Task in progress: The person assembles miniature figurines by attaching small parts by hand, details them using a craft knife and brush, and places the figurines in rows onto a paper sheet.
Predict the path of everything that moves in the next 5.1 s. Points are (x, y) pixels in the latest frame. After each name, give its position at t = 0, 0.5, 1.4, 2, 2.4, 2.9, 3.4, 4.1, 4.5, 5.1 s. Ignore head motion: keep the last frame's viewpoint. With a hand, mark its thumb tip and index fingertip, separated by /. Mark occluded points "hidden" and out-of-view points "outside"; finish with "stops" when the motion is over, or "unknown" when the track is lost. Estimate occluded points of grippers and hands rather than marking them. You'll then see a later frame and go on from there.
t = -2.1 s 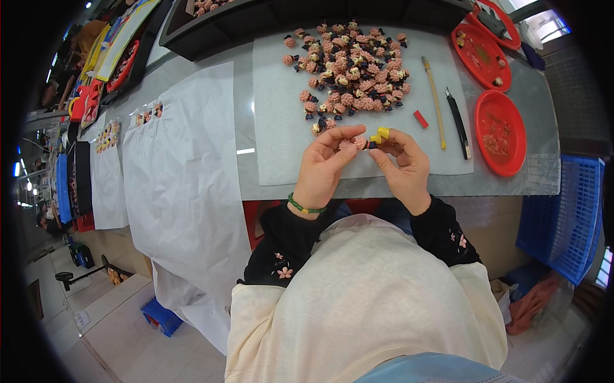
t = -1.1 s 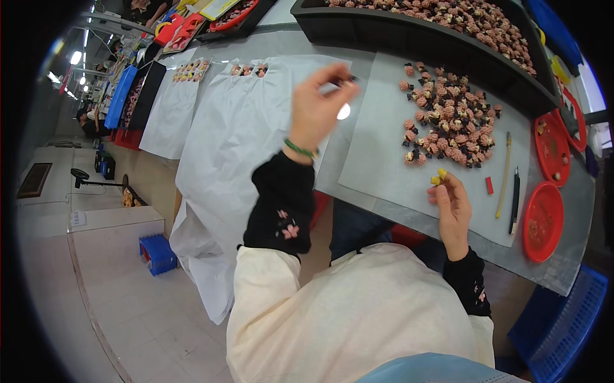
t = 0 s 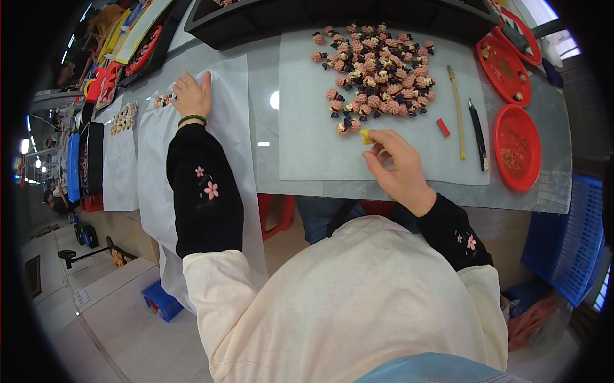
wooden-handled brush: (459, 112) (459, 112) (459, 112) (459, 112) (459, 112) (459, 112) (459, 112) (459, 112) (458, 111) (453, 140)
pink-haired figurine: hidden (375, 123) (375, 146) (331, 150) (345, 147) (362, 144) (363, 145) hidden hidden (369, 142)
pink-haired figurine: hidden hidden (354, 124) (356, 125) (384, 146) (384, 148) (381, 145) (384, 146) (385, 145) (391, 140)
left hand: (209, 76)/(186, 74) (364, 126)/(364, 113) (363, 143)/(367, 135) (325, 129)/(338, 122) (373, 137)/(382, 141) (377, 142)/(380, 134) (374, 145)/(377, 132) (374, 142)/(380, 133) (376, 139)/(381, 131) (381, 138)/(387, 126)
right hand: (368, 156)/(367, 138) (384, 134)/(388, 119) (379, 159)/(396, 132) (361, 132)/(357, 116) (388, 153)/(396, 132) (393, 158)/(395, 141) (387, 160)/(399, 138) (388, 158)/(397, 140) (461, 102)/(464, 89) (462, 123)/(460, 101)

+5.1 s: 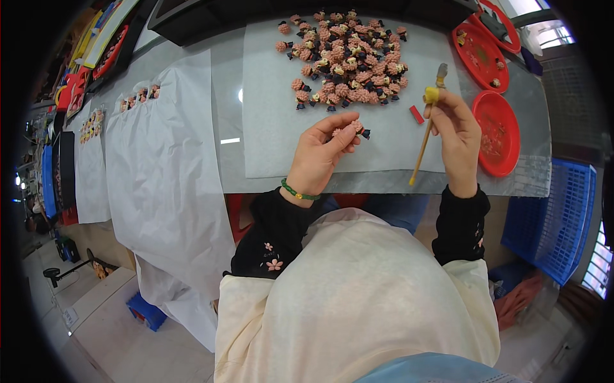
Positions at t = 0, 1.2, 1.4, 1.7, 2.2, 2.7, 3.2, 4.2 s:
wooden-handled brush: (428, 127) (445, 122) (447, 112) (448, 116) (444, 134) stops
small red and grey sanding block: (416, 115) (416, 115) (416, 115) (416, 115) (416, 115) (419, 88) (425, 76) (434, 55)
pink-haired figurine: (361, 129) (361, 137) (364, 139) (366, 139) (362, 137) (360, 137) (356, 129) (334, 128)
left hand: (351, 128)/(356, 115) (350, 133)/(358, 125) (353, 135)/(361, 125) (355, 139)/(362, 124) (350, 137)/(357, 124) (345, 137)/(351, 125) (343, 130)/(350, 117) (340, 135)/(334, 110)
right hand: (438, 109)/(435, 87) (400, 125)/(394, 126) (405, 116)/(397, 123) (407, 120)/(398, 124) (445, 118)/(436, 107) (421, 89)/(420, 78) (409, 78)/(408, 62) (346, 135)/(346, 122)

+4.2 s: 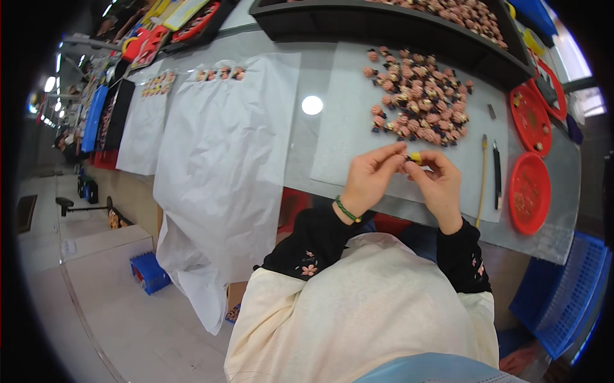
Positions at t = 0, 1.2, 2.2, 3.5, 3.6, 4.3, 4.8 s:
pink-haired figurine: (405, 157) hidden (262, 78) stops
pink-haired figurine: hidden (379, 123) (381, 133) (389, 153) (378, 148) (389, 156) (397, 162)
left hand: (404, 165)/(403, 142) (272, 87)/(263, 75) (383, 139)/(381, 124) (380, 149)/(385, 142) (374, 143)/(379, 136) (399, 155)/(404, 151) (403, 166)/(407, 151)
right hand: (410, 165)/(411, 155) (389, 175)/(389, 170) (398, 173)/(397, 164) (405, 165)/(417, 151) (405, 151)/(416, 138) (407, 171)/(413, 154) (418, 176)/(430, 153)

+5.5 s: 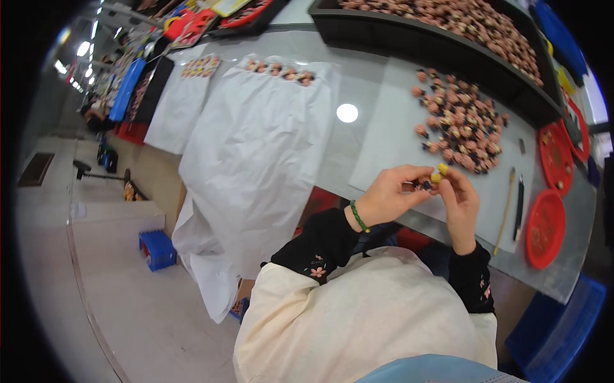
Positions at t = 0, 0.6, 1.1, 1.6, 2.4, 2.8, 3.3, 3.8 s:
black craft knife: (519, 208) (519, 208) (519, 208) (519, 208) (520, 196) (499, 212) (491, 213) (491, 212)
pink-haired figurine: (414, 183) (234, 77) (241, 78) (252, 79) stops
pink-haired figurine: (425, 184) (237, 77) (244, 78) (257, 80) stops
left hand: (424, 192)/(431, 167) (238, 78)/(233, 68) (250, 80)/(237, 79) (382, 110)/(388, 97) (447, 180)/(452, 171) (446, 187)/(450, 177) (447, 189)/(451, 180) unknown
right hand: (440, 183)/(441, 167) (418, 196)/(422, 188) (413, 196)/(417, 187) (418, 207)/(422, 198) (522, 202)/(526, 189) (499, 204)/(504, 190) (463, 203)/(471, 196) (463, 204)/(469, 197)

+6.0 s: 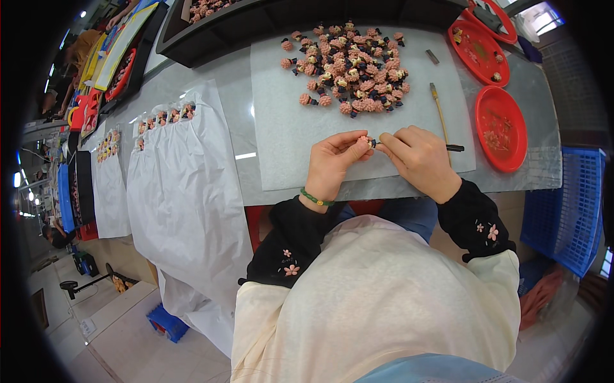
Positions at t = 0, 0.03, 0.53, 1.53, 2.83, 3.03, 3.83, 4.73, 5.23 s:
wooden-handled brush: (444, 128) (444, 128) (444, 128) (436, 135) (449, 130) (449, 130) (443, 109) (425, 147) (441, 123)
black craft knife: (422, 146) (422, 146) (434, 137) (458, 117) stops
pink-haired figurine: (366, 142) (367, 142) (368, 141) (368, 143) (363, 142) (362, 141) (362, 141) (350, 142) hidden
left hand: (363, 142)/(366, 133) (363, 142)/(366, 133) (363, 142)/(367, 132) (359, 137)/(364, 129) (356, 142)/(358, 125) (354, 140)/(358, 125) (352, 139)/(358, 127) (339, 138)/(348, 127) outside
right hand: (386, 149)/(388, 140) (386, 149)/(388, 140) (401, 134)/(402, 121) (439, 126)/(433, 111) (423, 136)/(420, 122) (396, 149)/(394, 135) (447, 118)/(447, 106) (414, 120)/(412, 113) (432, 134)/(437, 104)

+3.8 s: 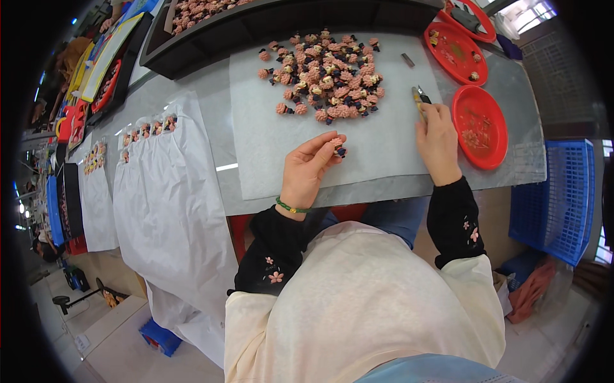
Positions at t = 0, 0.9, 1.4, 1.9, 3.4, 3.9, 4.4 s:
wooden-handled brush: (419, 111) (402, 150) (417, 125) stops
light blue face mask: hidden hidden hidden hidden (373, 109) (362, 154) (375, 166)
left hand: (329, 145)/(335, 133) (316, 146)/(324, 134) outside outside (340, 116)/(356, 109) (355, 142)/(352, 138) (346, 176)/(356, 162)
right hand: (424, 121)/(424, 108) (390, 124)/(387, 117) (408, 136)/(412, 107) (397, 210)/(408, 161) (369, 167)/(361, 160) (429, 158)/(458, 111) (405, 170)/(404, 158)

